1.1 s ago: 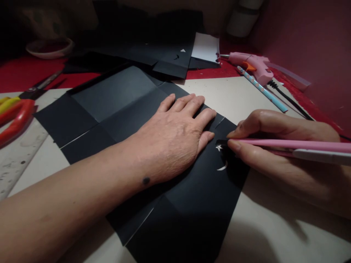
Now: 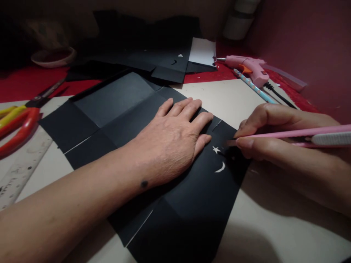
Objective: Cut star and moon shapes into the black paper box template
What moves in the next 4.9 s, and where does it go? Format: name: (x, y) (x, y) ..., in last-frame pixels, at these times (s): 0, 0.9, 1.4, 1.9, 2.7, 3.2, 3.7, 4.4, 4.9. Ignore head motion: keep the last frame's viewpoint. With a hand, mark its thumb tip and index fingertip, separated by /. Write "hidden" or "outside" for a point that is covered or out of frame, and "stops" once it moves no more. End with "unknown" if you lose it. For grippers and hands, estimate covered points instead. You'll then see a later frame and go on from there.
black paper box template: (151, 161) (155, 158) (153, 157) (159, 159) (163, 148) (165, 156) stops
pink craft knife: (302, 136) (312, 130) (310, 145) hidden (309, 148) (297, 196) (287, 193) (282, 200) (277, 199)
left hand: (208, 135)/(209, 119) (207, 139)/(210, 122) (198, 136)/(193, 118) (232, 154)/(225, 169) (198, 157)/(199, 114) (193, 174)/(209, 128) (203, 173)/(214, 128) stops
right hand: (236, 138)/(244, 147) (239, 132)/(246, 138) (232, 161)/(243, 168) (262, 142)/(268, 141) (229, 155)/(235, 159) (225, 183)/(229, 195) (225, 184)/(226, 187) (218, 184)/(221, 196) (213, 187)/(219, 196)

